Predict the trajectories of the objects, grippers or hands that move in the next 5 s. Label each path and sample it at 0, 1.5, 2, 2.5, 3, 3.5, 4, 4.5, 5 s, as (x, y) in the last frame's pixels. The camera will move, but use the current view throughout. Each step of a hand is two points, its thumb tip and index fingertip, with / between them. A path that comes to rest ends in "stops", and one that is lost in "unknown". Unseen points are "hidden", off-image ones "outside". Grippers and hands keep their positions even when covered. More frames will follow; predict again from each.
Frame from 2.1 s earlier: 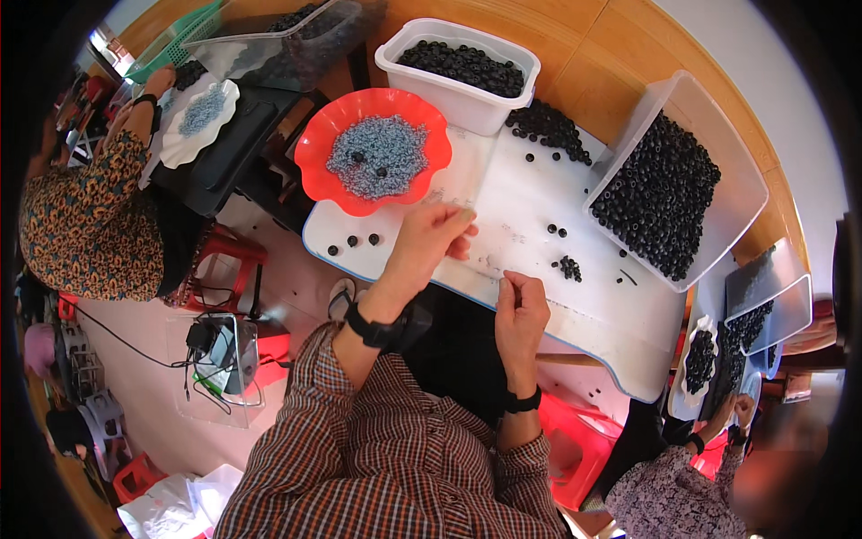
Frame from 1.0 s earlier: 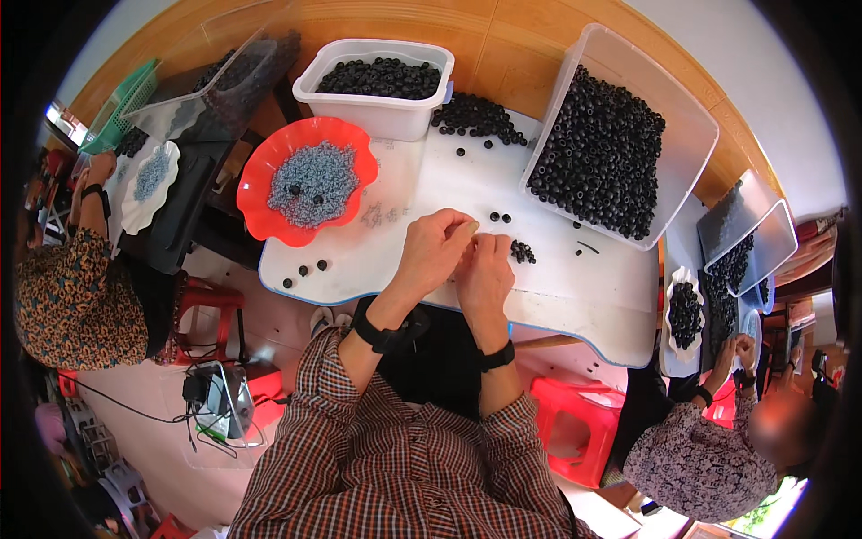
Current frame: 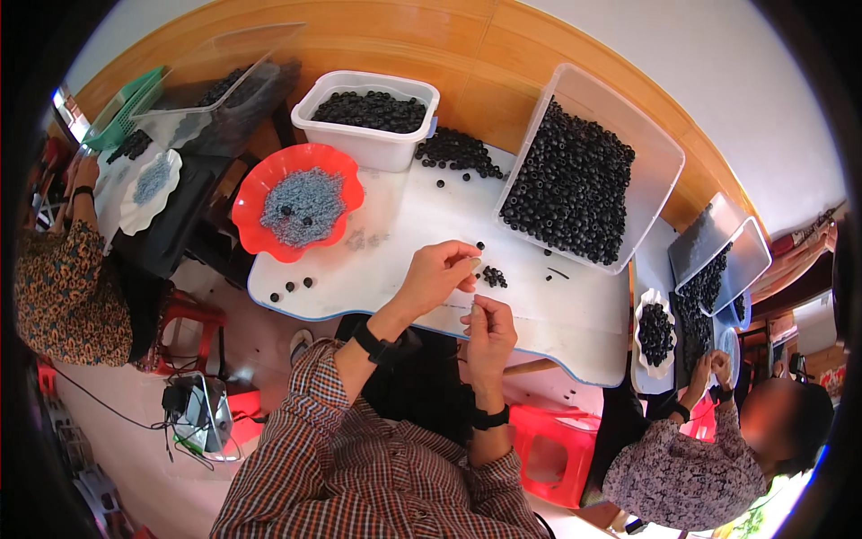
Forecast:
black plastic wheel: hidden (439, 313) (441, 315) (434, 313) (429, 306) (423, 309) (421, 314) (424, 322) (424, 310)
left hand: (472, 265)/(473, 259) (424, 302)/(443, 302) (427, 304)/(447, 298) (418, 300)/(437, 301) (408, 299)/(430, 293) (408, 304)/(426, 293) (414, 308)/(428, 300) (417, 318)/(429, 314) (414, 304)/(427, 299)
right hand: (475, 308)/(476, 303) (455, 327)/(462, 313) (454, 323)/(462, 309) (450, 323)/(457, 309) (448, 321)/(455, 308) (438, 319)/(445, 305) (431, 321)/(437, 308) (429, 321)/(435, 315) (485, 284)/(489, 274)

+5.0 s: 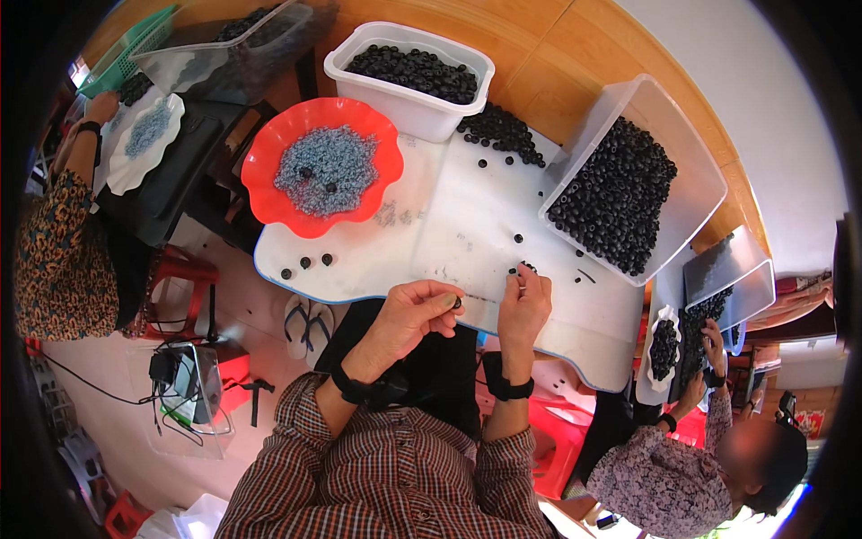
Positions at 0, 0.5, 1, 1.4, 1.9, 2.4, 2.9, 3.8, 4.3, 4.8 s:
black plastic wheel: (457, 303) (458, 299) (461, 297) (473, 292) (473, 286) (471, 280) (475, 281) (475, 288) (473, 288) (460, 297)
left hand: (447, 297)/(460, 292) (449, 293)/(461, 290) (451, 290)/(463, 288) (461, 285)/(475, 274) (462, 281)/(477, 272) (457, 274)/(476, 266) (460, 277)/(478, 269) (460, 283)/(474, 272) (459, 284)/(473, 273) (451, 292)/(464, 281)
right hand: (515, 278)/(521, 269) (498, 279)/(500, 274) (498, 281)/(500, 274) (487, 284)/(487, 275) (490, 283)/(491, 272) (486, 288)/(487, 280) (482, 291)/(484, 283) (478, 295)/(485, 285) (477, 295)/(484, 287) (470, 303)/(475, 297)

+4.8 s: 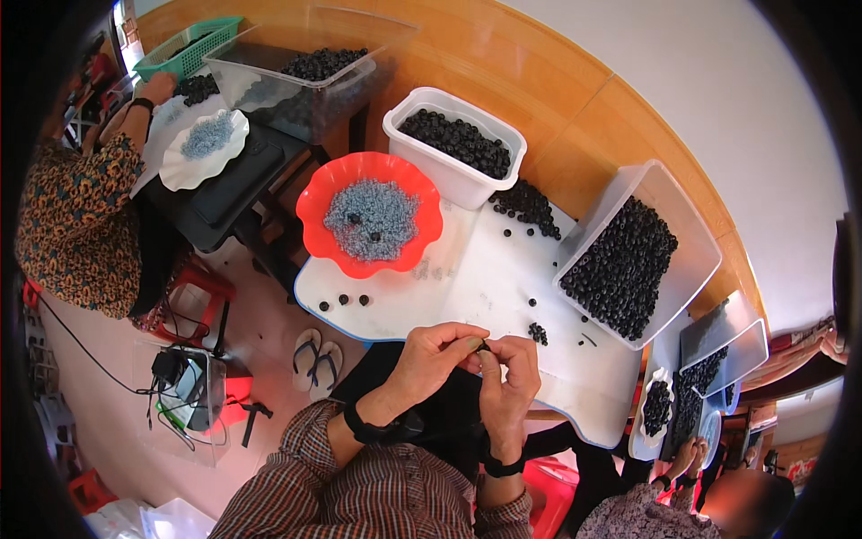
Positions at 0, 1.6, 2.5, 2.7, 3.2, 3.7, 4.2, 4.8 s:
black plastic wheel: (481, 346) (481, 246) hidden hidden hidden hidden hidden hidden
black plastic wheel: (532, 302) (532, 302) (532, 302) (532, 302) (532, 302) (530, 305) (529, 308) (516, 338)
left hand: (474, 341)/(485, 333) (476, 222)/(489, 239) (488, 312)/(486, 302) (490, 314)/(486, 306) (523, 332)/(512, 341) (521, 309)/(528, 301) (526, 312)/(528, 307) (507, 339)/(518, 330)
right hand: (489, 352)/(495, 346) (493, 353)/(495, 346) (494, 352)/(496, 344) (496, 350)/(499, 342) (522, 350)/(523, 345) stops

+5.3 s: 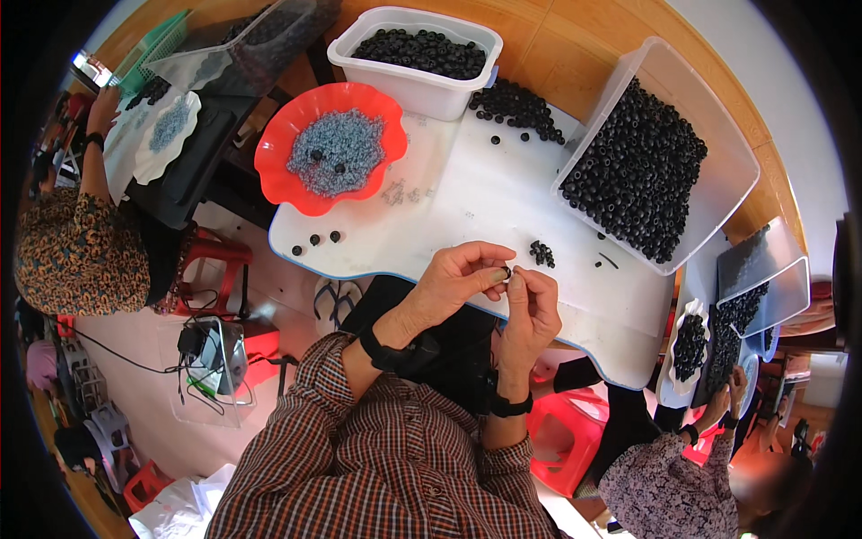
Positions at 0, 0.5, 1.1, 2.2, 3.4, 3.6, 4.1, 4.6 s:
left hand: (499, 273)/(513, 259) (489, 282)/(498, 277) (486, 270)/(500, 270) (484, 265)/(502, 265) (485, 265)/(498, 261) stops
right hand: (516, 282)/(519, 273) (501, 291)/(505, 285) (554, 272)/(558, 264) (511, 282)/(515, 273) (502, 278)/(506, 273) (497, 280)/(501, 274) stops

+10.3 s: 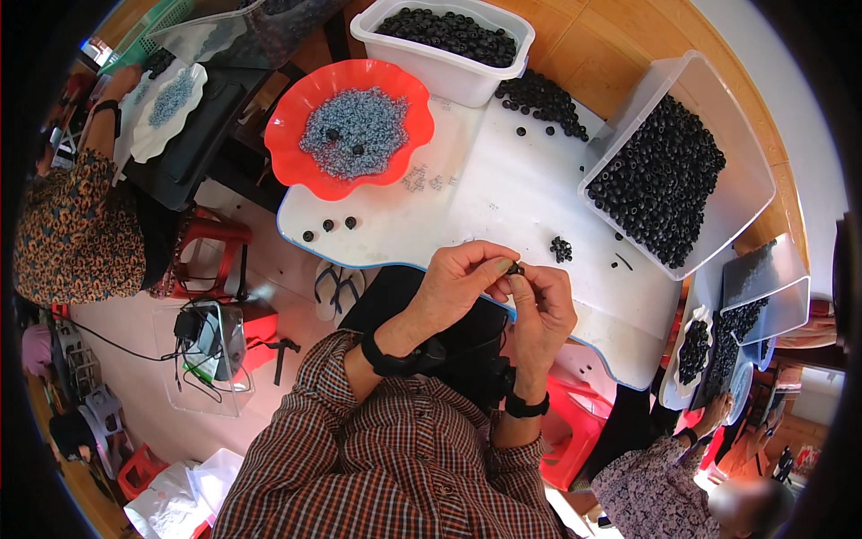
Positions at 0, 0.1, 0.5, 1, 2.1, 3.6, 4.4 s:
left hand: (503, 262)/(516, 258) (503, 261)/(517, 258) (508, 271)/(512, 265) (504, 270)/(510, 263) (492, 82)/(502, 99) (540, 267)/(535, 275) (527, 191)/(528, 188)
right hand: (516, 278)/(523, 271) (516, 278)/(523, 272) (509, 281)/(516, 276) (506, 283)/(513, 274) (512, 283)/(516, 276) (541, 281)/(544, 276) (546, 283)/(546, 281)

